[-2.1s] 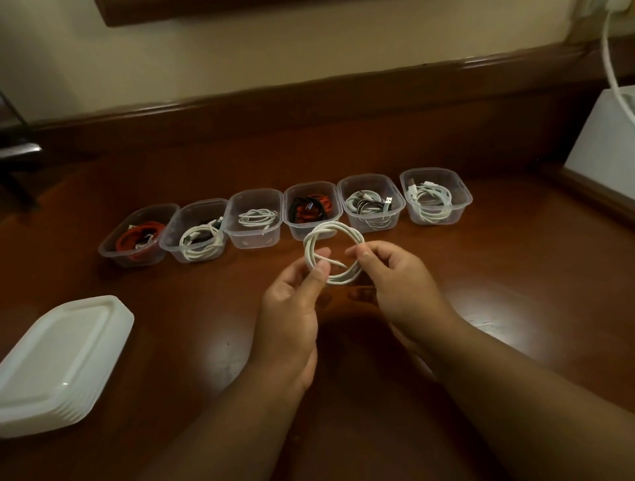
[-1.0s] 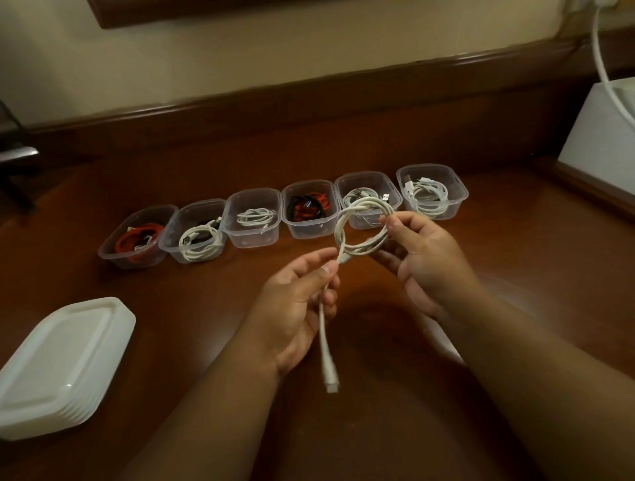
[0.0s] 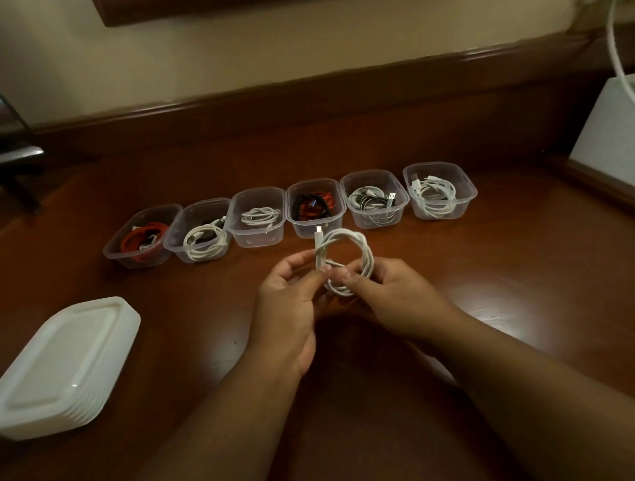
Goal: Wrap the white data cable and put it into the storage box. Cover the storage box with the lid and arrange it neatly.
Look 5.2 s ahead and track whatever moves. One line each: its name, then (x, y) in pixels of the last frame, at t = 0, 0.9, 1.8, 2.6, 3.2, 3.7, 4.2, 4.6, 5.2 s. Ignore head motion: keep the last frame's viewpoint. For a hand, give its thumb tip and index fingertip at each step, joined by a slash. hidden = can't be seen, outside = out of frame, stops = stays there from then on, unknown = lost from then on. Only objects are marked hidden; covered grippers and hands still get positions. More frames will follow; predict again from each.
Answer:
coiled white data cable: (345, 261) (336, 271) (351, 246) (202, 186) (229, 214) (309, 433) stops
clear box with white cables: (257, 216) (257, 216) (257, 216) (257, 216) (257, 216) (250, 217) (250, 247) (246, 335) (292, 388)
white plastic lid: (65, 356) (65, 356) (65, 356) (65, 356) (65, 356) (65, 356) (65, 356) (90, 323) (104, 318)
left hand: (329, 267)/(321, 249) (328, 271)/(318, 230) (351, 272)/(311, 224) (237, 229)/(233, 220) (243, 228)/(237, 223) (228, 238)/(225, 225) (162, 280)/(164, 282) (92, 377)/(100, 351) (102, 372)/(101, 363)
right hand: (335, 272)/(329, 283) (343, 261)/(331, 265) (366, 242)/(350, 249) (255, 184)/(255, 177) (272, 207)/(272, 208) (250, 220)/(265, 223) (258, 265)/(258, 257) (290, 368)/(269, 352) (331, 446)/(344, 333)

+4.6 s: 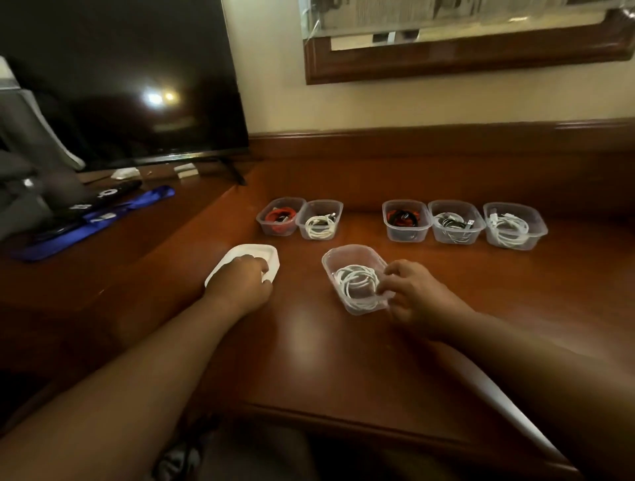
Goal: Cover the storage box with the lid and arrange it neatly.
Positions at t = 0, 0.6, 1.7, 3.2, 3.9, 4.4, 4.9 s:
clear box with white cables: (357, 280) (385, 314) (403, 324) (395, 310) stops
white plastic lid: (245, 260) (251, 261) (390, 294) (394, 283) stops
left hand: (266, 280)/(267, 270) (267, 281)/(262, 279) (380, 317)/(387, 312) (373, 293)/(377, 290) (390, 311)/(379, 305) (407, 314)/(376, 258) (410, 313)/(392, 267)
right hand: (384, 304)/(371, 292) (408, 344)/(424, 290) (418, 327)/(424, 280) (395, 313)/(403, 282) (408, 300)/(421, 265) (420, 293)/(418, 271) (426, 291)/(418, 270)

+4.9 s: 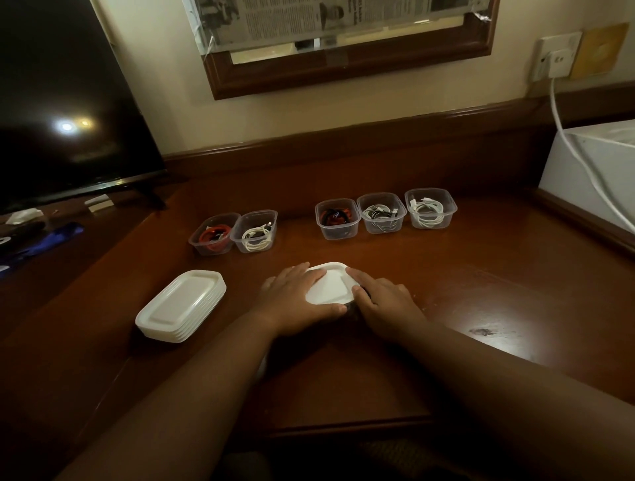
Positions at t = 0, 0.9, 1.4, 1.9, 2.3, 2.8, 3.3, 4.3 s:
clear box with white cables: (331, 307) (301, 262) (302, 234) (296, 234) stops
clear box with cream and black cables: (255, 230) (255, 230) (255, 230) (255, 225) (257, 257) (322, 306) (307, 317) (305, 315)
white plastic lid: (325, 285) (295, 240) (296, 215) stops
white plastic lid: (181, 300) (181, 300) (181, 300) (181, 300) (181, 300) (181, 300) (181, 300) (203, 287)
left hand: (343, 307)/(324, 267) (300, 268)/(299, 240) (302, 235)/(300, 215) (265, 244)/(257, 232) (276, 268)/(278, 261) (284, 335)/(298, 328) (250, 331)/(270, 318) (201, 295)/(207, 281)
right hand: (355, 284)/(347, 265) (328, 256)/(323, 230) (325, 250)/(327, 221) (322, 256)/(315, 235) (313, 292)/(317, 258) (350, 277)/(363, 259) (315, 347)/(331, 273) (318, 338)/(335, 271)

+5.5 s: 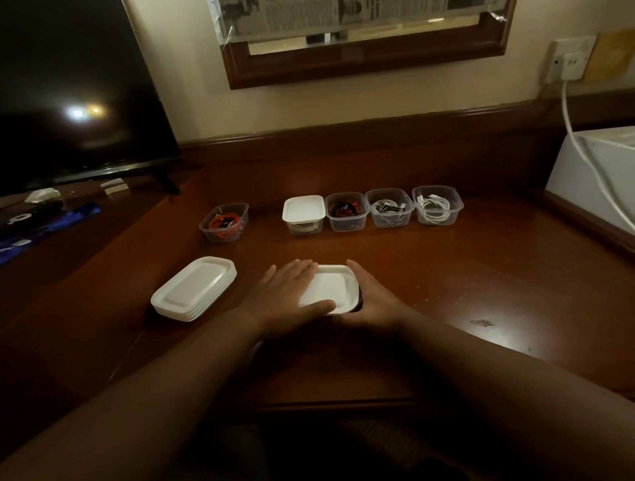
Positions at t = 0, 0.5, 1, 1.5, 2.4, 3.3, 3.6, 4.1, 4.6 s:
clear box with cream and black cables: (327, 312) (324, 312) (326, 312) (330, 310) (328, 307) (298, 295) (269, 247) (272, 222) (256, 213)
white plastic lid: (325, 289) (322, 289) (323, 288) (322, 286) (314, 285) (296, 267) (265, 229) (268, 205) (266, 199)
left hand: (333, 306)/(317, 263) (335, 308)/(317, 262) (339, 309)/(315, 262) (345, 310)/(314, 261) (324, 309)/(299, 261) (296, 310)/(300, 277) (275, 254)/(270, 232) (275, 226)/(270, 209) (300, 228)/(299, 206)
right hand: (325, 316)/(346, 260) (339, 282)/(343, 259) (340, 273)/(338, 271) (334, 274)/(339, 260) (340, 277)/(343, 255) (320, 244)/(325, 248) (313, 237)/(316, 220) (330, 233)/(330, 210) (340, 232)/(337, 222)

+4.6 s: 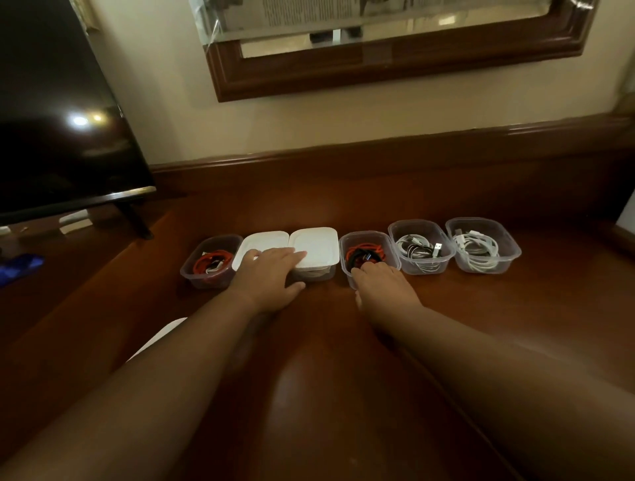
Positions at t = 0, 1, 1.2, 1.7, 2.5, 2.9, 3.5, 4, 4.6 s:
clear box with cream and black cables: (248, 268) (258, 287) stops
clear box with red and black cables: (369, 256) (317, 441) (313, 442) (344, 449) (314, 453) (314, 446) (310, 460) (304, 464) (309, 456)
white plastic lid: (261, 247) (257, 264) stops
white plastic lid: (161, 334) (185, 355) (192, 350) (316, 404) (260, 371) (263, 361) (260, 362) stops
coiled black cable: (365, 258) (365, 258) (365, 258) (365, 258) (332, 396) (329, 398) (322, 410) (317, 396) (332, 396)
left hand: (306, 280)/(304, 248) (168, 406)/(170, 386) (177, 395)/(175, 373) (302, 480)/(301, 462) (278, 423)/(314, 382) (287, 415)/(308, 401) (296, 413)/(293, 412) (289, 423)/(289, 413) (284, 418)/(286, 410)
right hand: (358, 286)/(354, 271) outside/(351, 394) outside/(358, 378) outside/(363, 361) outside/(295, 409) outside/(307, 398) outside/(292, 400) (291, 439)/(296, 393) (315, 432)/(324, 410)

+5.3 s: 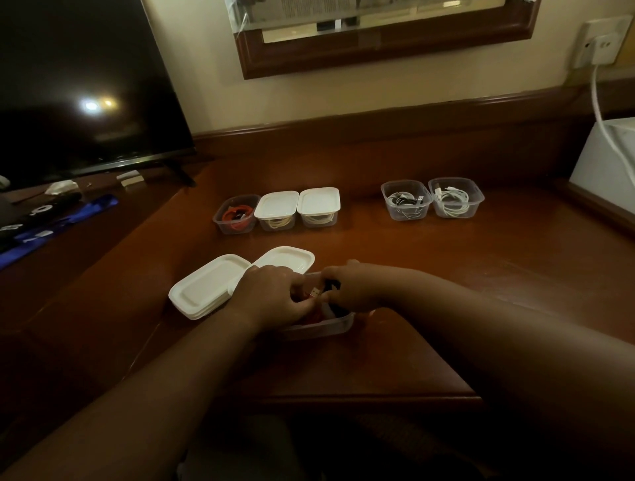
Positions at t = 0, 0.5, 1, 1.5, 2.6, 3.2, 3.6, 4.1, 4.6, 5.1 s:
clear box with red and black cables: (316, 310) (316, 310) (316, 310) (316, 310) (322, 318) (348, 293) (365, 267) (373, 216) (364, 212) (364, 212)
clear box with white and dark cables: (407, 199) (407, 199) (407, 199) (407, 199) (407, 199) (407, 199) (407, 199) (407, 199) (410, 209) (367, 251)
white plastic lid: (279, 264) (278, 263) (278, 263) (302, 270) (316, 293) (339, 271) (365, 240) (365, 198) stops
left hand: (319, 295)/(308, 295) (311, 287)/(311, 284) (309, 289)/(311, 280) (295, 302)/(306, 276) (333, 314)/(313, 267) (344, 294)/(346, 271) (357, 273)/(368, 246) (371, 218)/(370, 200) (345, 235)/(341, 216) (235, 289)/(237, 277)
right hand: (320, 293)/(317, 279) (315, 311)/(315, 273) (315, 310)/(310, 286) (344, 257)/(347, 262) (333, 289)/(335, 261) (360, 256)/(359, 234) (397, 218)/(400, 222) (395, 226)/(401, 199) (399, 237)/(397, 216) (331, 288)/(327, 252)

